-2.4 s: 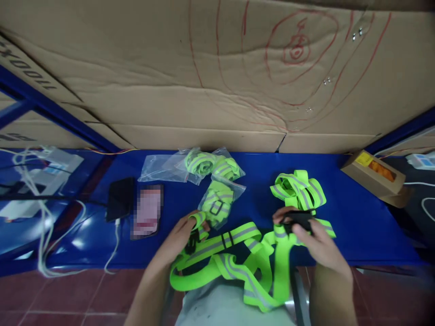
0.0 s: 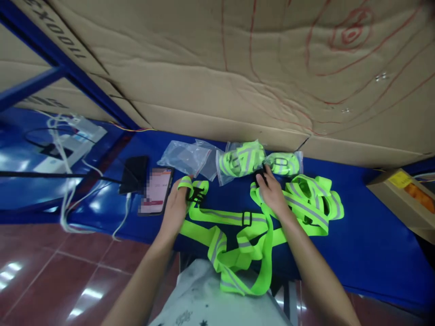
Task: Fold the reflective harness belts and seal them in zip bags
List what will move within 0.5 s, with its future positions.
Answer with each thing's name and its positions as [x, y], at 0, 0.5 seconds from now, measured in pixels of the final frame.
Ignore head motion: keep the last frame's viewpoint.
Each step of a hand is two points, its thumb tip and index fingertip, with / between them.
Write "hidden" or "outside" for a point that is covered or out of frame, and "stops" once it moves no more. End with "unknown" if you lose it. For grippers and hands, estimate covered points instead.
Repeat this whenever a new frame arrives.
neon green reflective harness with black buckle: [238, 237] [247, 245]
left hand: [183, 186]/[191, 180] [185, 208]/[192, 193]
right hand: [257, 175]/[254, 177] [374, 237]/[338, 227]

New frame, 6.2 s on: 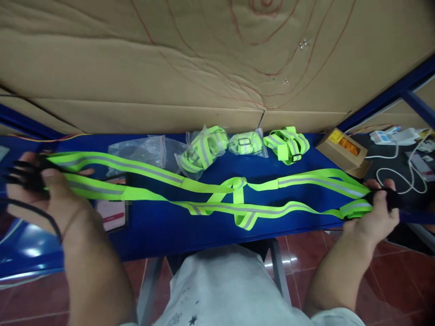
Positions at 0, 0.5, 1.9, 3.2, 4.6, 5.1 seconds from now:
neon green reflective harness with black buckle: [228, 197] [233, 187] [217, 167] [204, 163] [222, 161] [219, 160]
right hand: [377, 191]/[385, 181] [251, 176]/[236, 160] [227, 127]/[239, 60] [241, 156]/[223, 148] unknown

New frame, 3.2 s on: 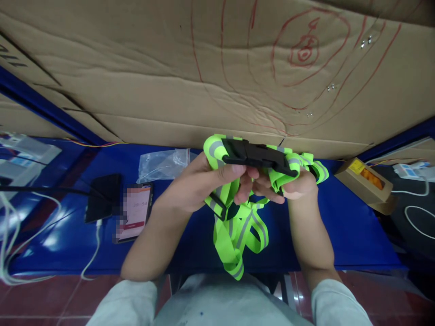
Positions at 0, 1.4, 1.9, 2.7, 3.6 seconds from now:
neon green reflective harness with black buckle: [248, 195] [253, 188] [251, 187] [264, 180] [252, 178]
left hand: [246, 161]/[251, 179] [263, 172]/[259, 143] [265, 172]/[259, 154] [275, 183]/[284, 176] [266, 181]/[275, 168]

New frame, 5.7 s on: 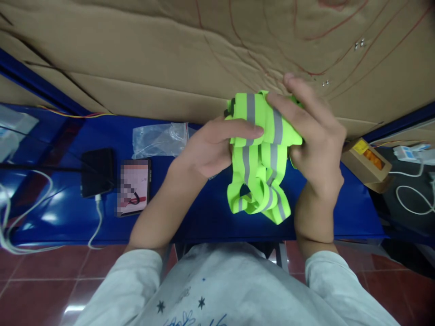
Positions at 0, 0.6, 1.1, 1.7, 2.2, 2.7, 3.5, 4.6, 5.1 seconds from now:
neon green reflective harness with black buckle: [262, 149] [207, 76] [186, 84] [176, 68] [169, 48] [256, 130] [273, 130] [276, 124] [261, 127]
right hand: [292, 127]/[269, 95] [252, 146]/[247, 146] [239, 140]/[243, 146] [256, 151]/[262, 136] [255, 176]/[239, 149] [292, 182]/[311, 89] [293, 120]/[311, 103] [283, 123]/[296, 88] [270, 129]/[274, 90]

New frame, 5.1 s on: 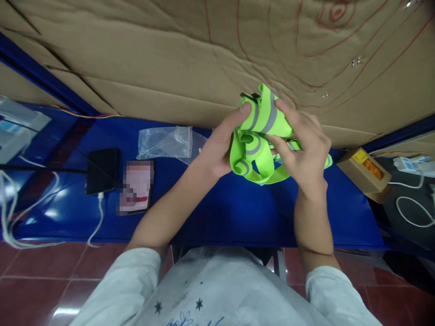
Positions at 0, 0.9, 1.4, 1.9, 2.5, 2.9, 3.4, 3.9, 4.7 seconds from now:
neon green reflective harness with black buckle: [262, 134] [244, 116] [271, 148] [276, 133] [257, 127] [243, 106] [249, 115] [265, 135] [271, 147]
right hand: [270, 136]/[274, 102] [240, 152]/[248, 136] [272, 149]/[279, 112] [270, 131]/[290, 104] [258, 140]/[261, 124] [297, 115]/[274, 104] [285, 114]/[272, 109] [301, 119]/[289, 119] [318, 131]/[309, 120]

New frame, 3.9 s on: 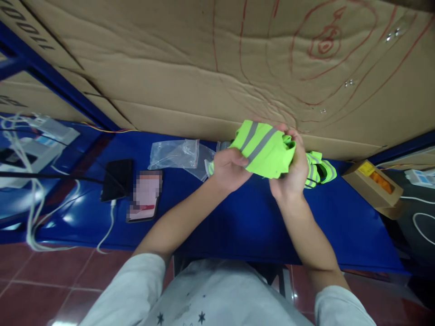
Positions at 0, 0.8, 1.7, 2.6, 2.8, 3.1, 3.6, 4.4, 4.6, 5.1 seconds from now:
neon green reflective harness with black buckle: [265, 149] [269, 162] [297, 197] [263, 164] [265, 166] [277, 156] [277, 184] [269, 199] [265, 201] [259, 204]
clear empty zip bag: [174, 154] [174, 154] [174, 154] [174, 154] [174, 154] [174, 154] [182, 151] [242, 187] [236, 192] [225, 198]
left hand: [249, 159]/[265, 119] [245, 162]/[274, 133] [274, 206]/[303, 169] [265, 175]/[284, 131] [268, 181]/[283, 133] [237, 172]/[246, 123] [190, 165]/[195, 134] [249, 206]/[254, 174] [253, 216]/[255, 176] [253, 215]/[254, 184]
right hand: [299, 135]/[287, 135] [311, 148]/[303, 138] [318, 130]/[298, 139] [261, 189]/[252, 147] [255, 186]/[252, 150] [266, 154]/[274, 141] [272, 180]/[274, 174] [256, 198]/[265, 184] [259, 196]/[265, 184] [261, 188]/[260, 198]

